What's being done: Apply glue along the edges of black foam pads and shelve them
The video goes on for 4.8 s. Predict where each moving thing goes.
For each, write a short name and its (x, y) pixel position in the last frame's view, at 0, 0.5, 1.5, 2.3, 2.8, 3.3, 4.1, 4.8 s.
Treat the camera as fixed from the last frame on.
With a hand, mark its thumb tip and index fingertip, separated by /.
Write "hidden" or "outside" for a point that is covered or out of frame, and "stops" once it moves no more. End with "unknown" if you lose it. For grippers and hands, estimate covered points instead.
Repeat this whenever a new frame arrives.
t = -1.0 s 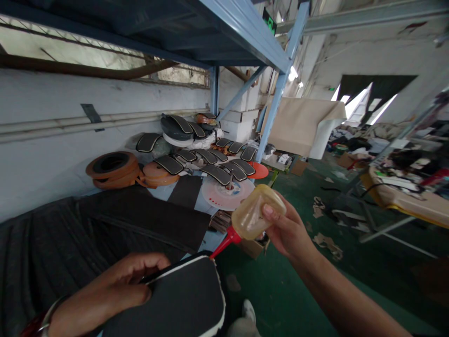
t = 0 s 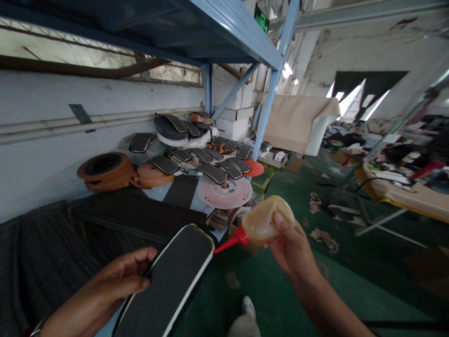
glue bottle with red nozzle: (265, 222) (259, 223) (239, 272) (252, 254) (252, 260) (237, 245) (270, 224) (276, 230)
black foam pad with white edge: (167, 291) (173, 279) (165, 291) (166, 266) (172, 259) (170, 243) (168, 226) (163, 229)
right hand: (275, 215)/(268, 208) (269, 216)/(265, 212) (251, 271)/(250, 238) (263, 252)/(266, 229) (264, 260)/(267, 234) (245, 234)/(241, 232) (275, 219)/(274, 217) (281, 223)/(279, 222)

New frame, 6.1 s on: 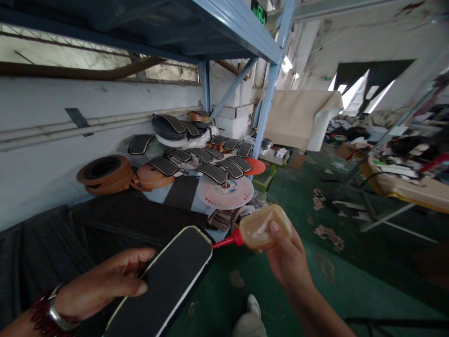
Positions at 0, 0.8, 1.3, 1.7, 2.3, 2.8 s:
glue bottle with red nozzle: (262, 228) (253, 251) (245, 282) (243, 308) (231, 235) (230, 243)
black foam pad with white edge: (163, 283) (164, 297) (162, 305) (161, 290) (179, 292) (177, 287)
left hand: (149, 289)/(166, 273) (161, 285)/(172, 262) (164, 279)/(173, 260) (159, 268)/(161, 256) (174, 276)/(177, 263) (174, 275)/(173, 261)
right hand: (271, 223)/(270, 213) (263, 246)/(264, 230) (260, 284)/(260, 247) (257, 320)/(257, 264) (241, 230)/(245, 217) (233, 246)/(241, 221)

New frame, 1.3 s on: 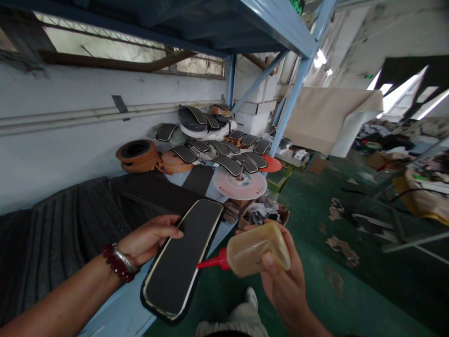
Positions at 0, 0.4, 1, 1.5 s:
glue bottle with red nozzle: (255, 250) (251, 269) (245, 214) (244, 221)
black foam pad with white edge: (184, 257) (182, 247) (196, 253) (195, 248)
left hand: (186, 238)/(193, 227) (182, 231)/(184, 222) (193, 240)/(196, 231) (193, 238)/(193, 228)
right hand: (269, 252)/(271, 227) (263, 278)/(266, 240) (256, 210)/(259, 202) (246, 223)/(255, 204)

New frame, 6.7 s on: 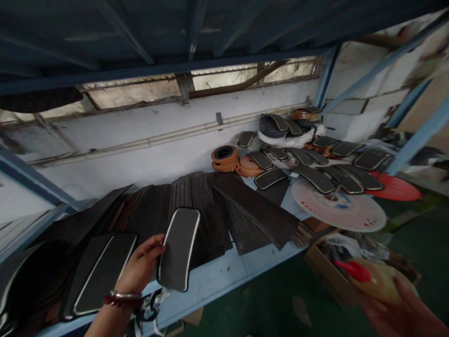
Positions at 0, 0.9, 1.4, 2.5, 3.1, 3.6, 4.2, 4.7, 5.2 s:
glue bottle with red nozzle: (379, 281) (387, 240) (374, 235) (391, 233) (394, 238) (407, 253) (413, 251) (408, 259) (389, 285)
black foam pad with white edge: (178, 248) (262, 293) (264, 285) (266, 286) (270, 287) (269, 279) (270, 263) (276, 264) (275, 272)
left hand: (166, 244)/(168, 239) (250, 268)/(256, 270) (262, 266)/(268, 268) (255, 263)/(262, 264) (260, 265)/(265, 264) (259, 257)/(263, 257) (260, 251)/(263, 240) (270, 253)/(269, 241) (275, 255)/(269, 240)
right hand: (382, 288)/(380, 273) (411, 233)/(395, 214) (376, 236)/(375, 206) (420, 229)/(399, 207) (423, 235)/(404, 212) (439, 249)/(412, 228) (448, 248)/(428, 241) (441, 259)/(425, 249) (422, 288)/(406, 264)

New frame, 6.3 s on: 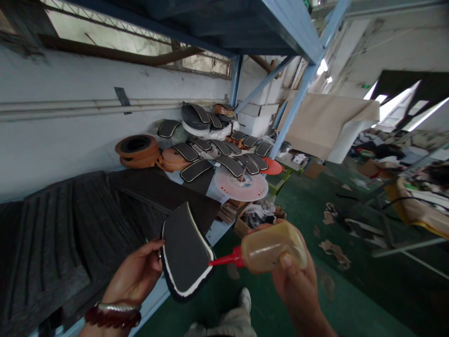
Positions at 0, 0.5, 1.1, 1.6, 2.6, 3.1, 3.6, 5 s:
glue bottle with red nozzle: (270, 249) (269, 253) (252, 244) (279, 239) (276, 225) (268, 217) (280, 220) (288, 222)
black foam pad with white edge: (186, 250) (193, 238) (186, 217) (182, 206) (183, 223) (185, 236) (186, 251) (198, 257)
left hand: (167, 246)/(168, 234) (174, 239)/(175, 223) (175, 225)/(172, 220) (181, 218)/(182, 215) (170, 222)/(177, 213) unknown
right hand: (285, 253)/(284, 226) (281, 257)/(284, 232) (260, 236)/(253, 236) (286, 234)/(282, 235) (286, 219)/(280, 218) (280, 214)/(276, 204) (292, 216)/(285, 211) (301, 219)/(298, 214)

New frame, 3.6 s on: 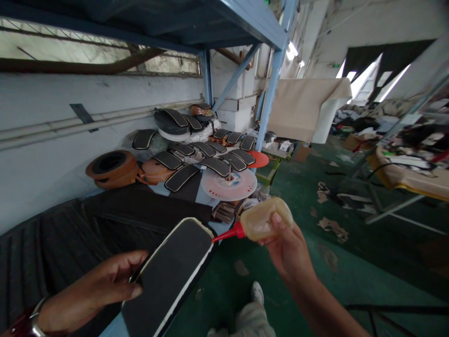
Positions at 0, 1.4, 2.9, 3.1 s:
glue bottle with red nozzle: (263, 220) (271, 221) (250, 251) (246, 259)
black foam pad with white edge: (168, 276) (178, 282) (177, 288) (174, 286)
left hand: (146, 290)/(162, 269) (165, 293)/(182, 265) (170, 281)/(180, 261) (169, 277)/(177, 259)
right hand: (273, 214)/(268, 208) (282, 216)/(281, 209) (261, 249)/(263, 227) (257, 260)/(259, 230)

